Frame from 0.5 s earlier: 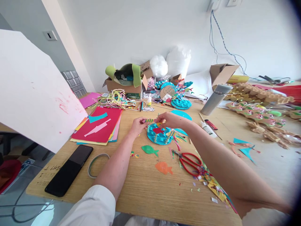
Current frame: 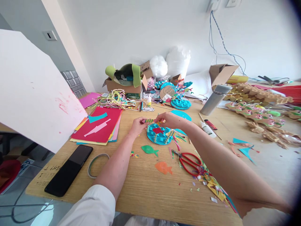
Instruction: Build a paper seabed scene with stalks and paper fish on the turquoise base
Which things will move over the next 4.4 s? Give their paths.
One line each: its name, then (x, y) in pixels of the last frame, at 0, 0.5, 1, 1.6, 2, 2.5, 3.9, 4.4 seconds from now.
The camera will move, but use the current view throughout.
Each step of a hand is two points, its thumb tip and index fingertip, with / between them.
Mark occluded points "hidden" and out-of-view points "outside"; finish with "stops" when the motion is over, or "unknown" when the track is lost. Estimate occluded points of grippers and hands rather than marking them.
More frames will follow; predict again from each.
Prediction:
left hand: (153, 123)/(149, 122) (153, 124)/(150, 121) (153, 124)/(147, 120) (152, 124)/(147, 115) (154, 120)/(152, 122) (159, 127)/(157, 129) (161, 130)/(162, 132) (161, 130)/(161, 129)
right hand: (161, 125)/(155, 123) (162, 126)/(155, 123) (161, 126)/(155, 124) (161, 126)/(156, 124) (162, 125)/(155, 123) (162, 126)/(155, 123) (161, 121)/(157, 120) (164, 119)/(161, 119)

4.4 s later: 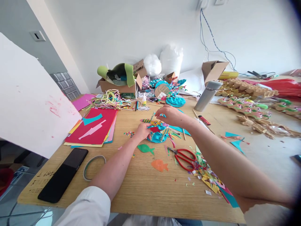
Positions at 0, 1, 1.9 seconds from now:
orange paper fish: (159, 165) (159, 165) (161, 180)
left hand: (156, 129)/(156, 127) (143, 137)/(146, 134) (152, 192)/(159, 183)
right hand: (158, 117)/(155, 118) (182, 137)/(178, 137) (167, 209)/(168, 188)

